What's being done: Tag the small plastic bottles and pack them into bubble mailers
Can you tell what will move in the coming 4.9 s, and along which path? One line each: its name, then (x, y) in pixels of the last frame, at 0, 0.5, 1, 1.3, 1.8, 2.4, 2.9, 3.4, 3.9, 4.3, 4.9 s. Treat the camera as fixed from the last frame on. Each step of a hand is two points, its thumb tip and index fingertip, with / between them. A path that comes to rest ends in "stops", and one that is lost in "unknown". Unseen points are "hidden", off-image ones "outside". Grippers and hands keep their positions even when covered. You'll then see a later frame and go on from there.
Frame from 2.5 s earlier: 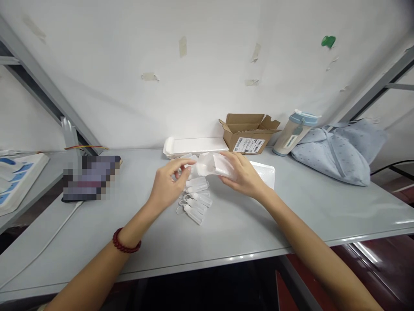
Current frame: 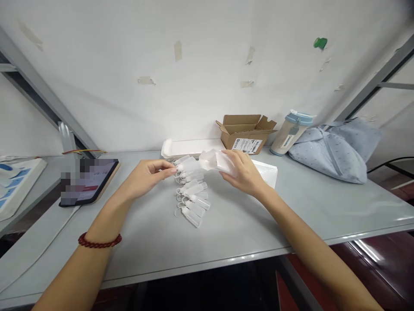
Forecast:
white bubble mailer: (240, 168) (234, 175) (228, 181) (227, 181) (221, 174) (202, 176) (202, 175) (208, 176) (216, 174) (229, 166) (257, 164)
small tagged plastic bottle: (190, 169) (201, 174) hidden hidden hidden hidden hidden hidden hidden hidden hidden
left hand: (178, 170)/(177, 174) (192, 172)/(191, 174) (199, 182)/(203, 181) (199, 184)/(200, 184) (201, 179)/(198, 183) (205, 183)/(211, 176) (205, 180)/(211, 174) (204, 179)/(208, 186) (198, 177)/(204, 179) (199, 182)/(209, 172) (230, 162)/(228, 166)
right hand: (222, 171)/(220, 153) (216, 180)/(209, 166) (213, 187)/(205, 172) (209, 191)/(203, 171) (214, 183)/(204, 167) (216, 177)/(209, 157) (219, 175)/(209, 165) (219, 176)/(206, 170) (220, 174)/(208, 170) (218, 177)/(210, 177) (233, 156)/(234, 147)

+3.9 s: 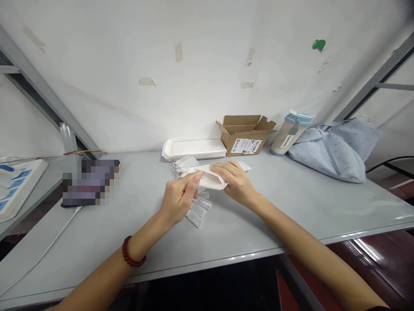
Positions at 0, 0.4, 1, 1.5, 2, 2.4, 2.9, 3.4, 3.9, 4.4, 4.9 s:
white bubble mailer: (220, 174) (227, 169) (255, 165) (243, 164) (240, 162) (249, 157) stops
white bubble mailer: (194, 148) (194, 148) (194, 148) (194, 148) (194, 148) (195, 144) (206, 144) (203, 151) (229, 171) (236, 178) (231, 172)
left hand: (200, 177)/(205, 179) (201, 182)/(210, 172) (231, 163)/(229, 166) (211, 162)/(212, 164) (196, 155)/(197, 154) (192, 149)/(194, 152) (199, 161)/(205, 163) (161, 149)/(161, 144) (199, 166)/(200, 163) (211, 176)/(204, 186) (204, 171)/(197, 180)
right hand: (221, 174)/(208, 170) (219, 177)/(211, 177) (234, 156)/(235, 147) (236, 174)/(229, 169) (232, 171)/(226, 168) (231, 173)/(230, 165) (229, 161)/(223, 156) (233, 162)/(221, 158) (216, 181)/(212, 159) (209, 195)/(210, 158) (221, 178)/(211, 158)

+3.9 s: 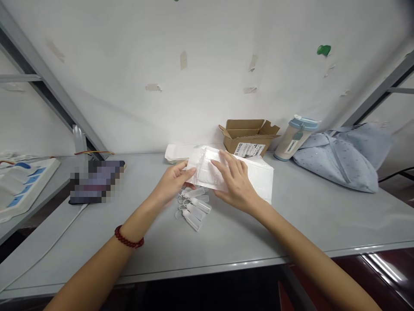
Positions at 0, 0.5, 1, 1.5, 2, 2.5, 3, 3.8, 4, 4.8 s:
white bubble mailer: (230, 175) (236, 183) (231, 176) (231, 172) (237, 172) (238, 173) (236, 175) (238, 174) (239, 174) (233, 178)
small tagged plastic bottle: hidden hidden hidden (194, 192) (195, 192) (196, 176) (203, 179) hidden hidden hidden
small tagged plastic bottle: hidden hidden hidden hidden hidden hidden hidden (192, 186) (192, 186) (201, 180)
left hand: (199, 169)/(201, 166) (211, 180)/(204, 189) (204, 174)/(197, 183) (194, 167)/(190, 176) (184, 195)/(181, 198) (184, 169)/(181, 174) (196, 174)/(199, 173) (177, 192)/(177, 196) (177, 186)/(175, 189) (199, 179)/(202, 184)
right hand: (216, 185)/(212, 162) (208, 199)/(210, 162) (221, 182)/(211, 161) (223, 176)/(218, 157) (223, 175)/(221, 158) (223, 177)/(220, 159) (220, 178)/(217, 161) (223, 177)/(221, 160) (223, 177)/(221, 160) (219, 181)/(213, 166)

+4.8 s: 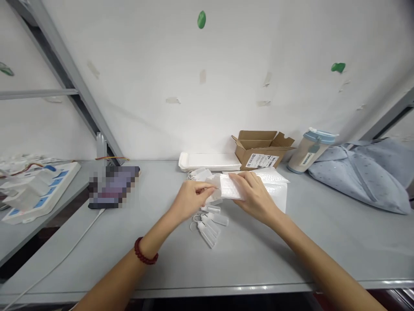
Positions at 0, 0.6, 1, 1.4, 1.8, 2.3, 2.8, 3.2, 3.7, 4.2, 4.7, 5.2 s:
white bubble mailer: (249, 190) (255, 184) (255, 185) (255, 186) (254, 185) (278, 184) (280, 196) (257, 189) (252, 187) (257, 198) (251, 198) (240, 200)
small tagged plastic bottle: (212, 208) (211, 208) (209, 203) (215, 184) (215, 176) (205, 167) (213, 176) (214, 176) (227, 187) hidden hidden hidden
left hand: (215, 190)/(217, 195) (197, 209)/(200, 208) (199, 199)/(197, 203) (202, 184)/(200, 186) (202, 178)/(201, 181) (191, 171)/(188, 175) (197, 177)/(195, 180) (197, 177)/(195, 181) (214, 189)/(217, 191) (223, 209)/(229, 217) (228, 199)/(226, 197) (227, 194)/(220, 196)
right hand: (233, 193)/(228, 177) (238, 186)/(236, 170) (239, 187)/(236, 171) (237, 189)/(234, 173) (236, 189)/(233, 172) (267, 191)/(275, 163) (281, 202)/(283, 177) (258, 194)/(268, 169) (243, 195)/(237, 176) (235, 206)/(225, 196) (237, 210)/(225, 192) (224, 213)/(223, 184)

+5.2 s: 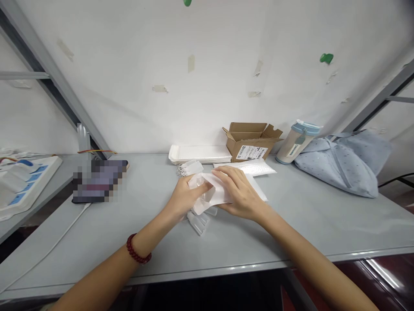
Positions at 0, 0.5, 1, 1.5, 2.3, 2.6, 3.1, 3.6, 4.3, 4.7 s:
white bubble mailer: (228, 189) (223, 188) (223, 190) (224, 193) (234, 182) (252, 188) (256, 192) (256, 190) (260, 195) (259, 196)
left hand: (215, 183)/(209, 186) (213, 183)/(209, 182) (211, 186)/(203, 190) (206, 188)/(201, 190) (219, 190)/(218, 188) (224, 196)/(219, 206) (235, 216)/(233, 223) (228, 216)/(235, 220) (226, 196)/(230, 203) (235, 196)/(228, 204)
right hand: (212, 202)/(211, 174) (214, 196)/(210, 174) (214, 199)/(208, 177) (212, 198)/(203, 181) (229, 180)/(225, 182) (226, 176)/(230, 181) (226, 187)/(229, 185) (224, 185)/(226, 185) (235, 170)/(240, 173) (234, 171)/(237, 173)

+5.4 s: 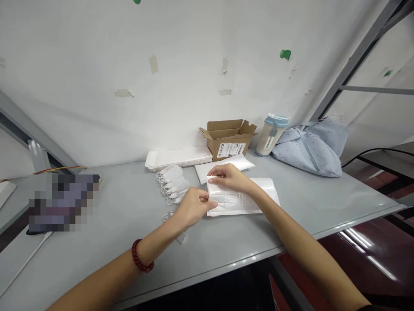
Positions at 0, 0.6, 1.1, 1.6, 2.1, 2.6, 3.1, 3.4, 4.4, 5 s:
white bubble mailer: (243, 196) (237, 189) (236, 187) (235, 187) (235, 189) stops
white bubble mailer: (179, 156) (179, 156) (179, 156) (179, 156) (179, 156) (179, 156) (179, 156) (181, 158) (186, 161) (186, 166)
left hand: (219, 204)/(209, 210) (216, 219)/(219, 222) (219, 210)/(221, 210) (216, 208)/(216, 211) (211, 210)/(213, 213) (212, 197)/(208, 199) (181, 158)/(182, 161) (184, 162)/(184, 162) (175, 173)/(178, 170) (158, 170)/(157, 171)
right hand: (208, 180)/(208, 178) (206, 183)/(206, 183) (221, 161)/(223, 155) (235, 162)/(238, 156) (234, 167)/(241, 156) unknown

